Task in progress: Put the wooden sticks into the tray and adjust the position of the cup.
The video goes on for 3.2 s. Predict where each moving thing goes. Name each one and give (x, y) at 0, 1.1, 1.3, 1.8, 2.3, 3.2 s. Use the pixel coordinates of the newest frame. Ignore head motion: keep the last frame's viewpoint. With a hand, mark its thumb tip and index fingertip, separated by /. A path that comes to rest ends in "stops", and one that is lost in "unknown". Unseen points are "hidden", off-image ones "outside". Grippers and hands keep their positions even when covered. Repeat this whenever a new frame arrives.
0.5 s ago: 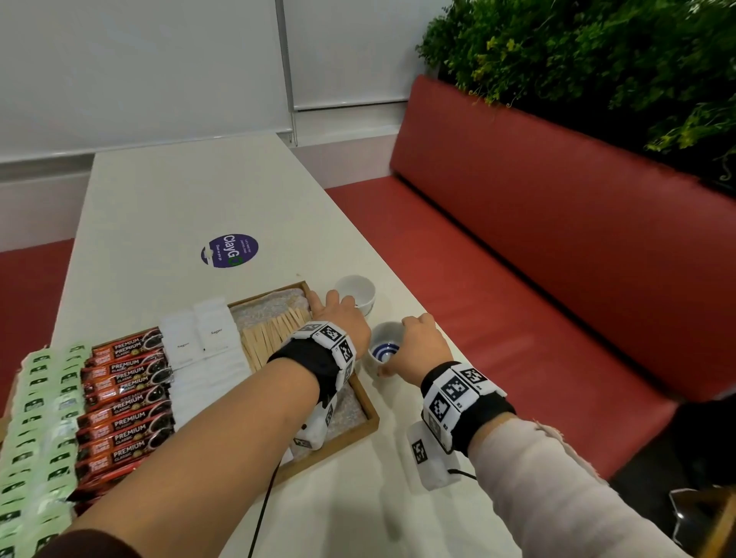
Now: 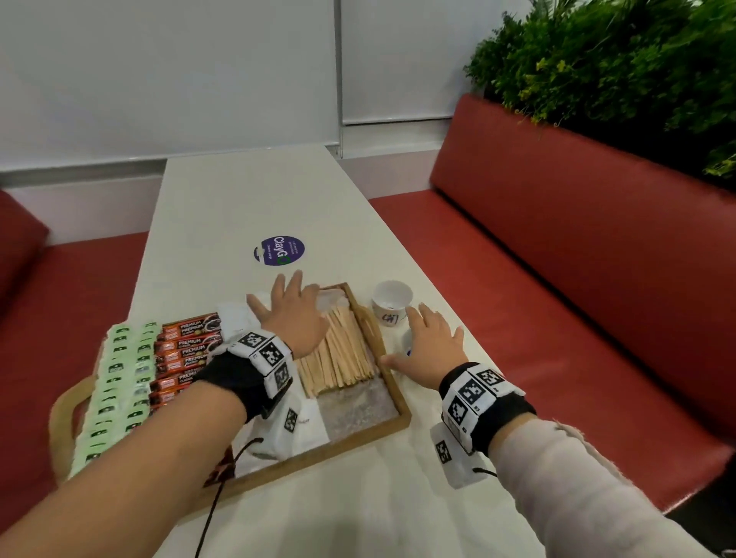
wooden tray of sachets and sticks: (241, 385) (240, 362) (236, 349) (233, 338) stops
white cup with blue rings inside: (411, 343) (411, 343) (411, 343) (411, 343) (423, 351) (402, 322)
left hand: (321, 313)/(315, 280) (122, 371)/(82, 354) (126, 358)/(75, 344) (173, 331)/(128, 298) (393, 375)/(423, 365) (384, 351)/(413, 318)
right hand: (381, 353)/(410, 303) (367, 312)/(355, 285) (363, 304)/(353, 277) (391, 290)/(372, 284) (403, 340)/(397, 334) (396, 315)/(385, 305)

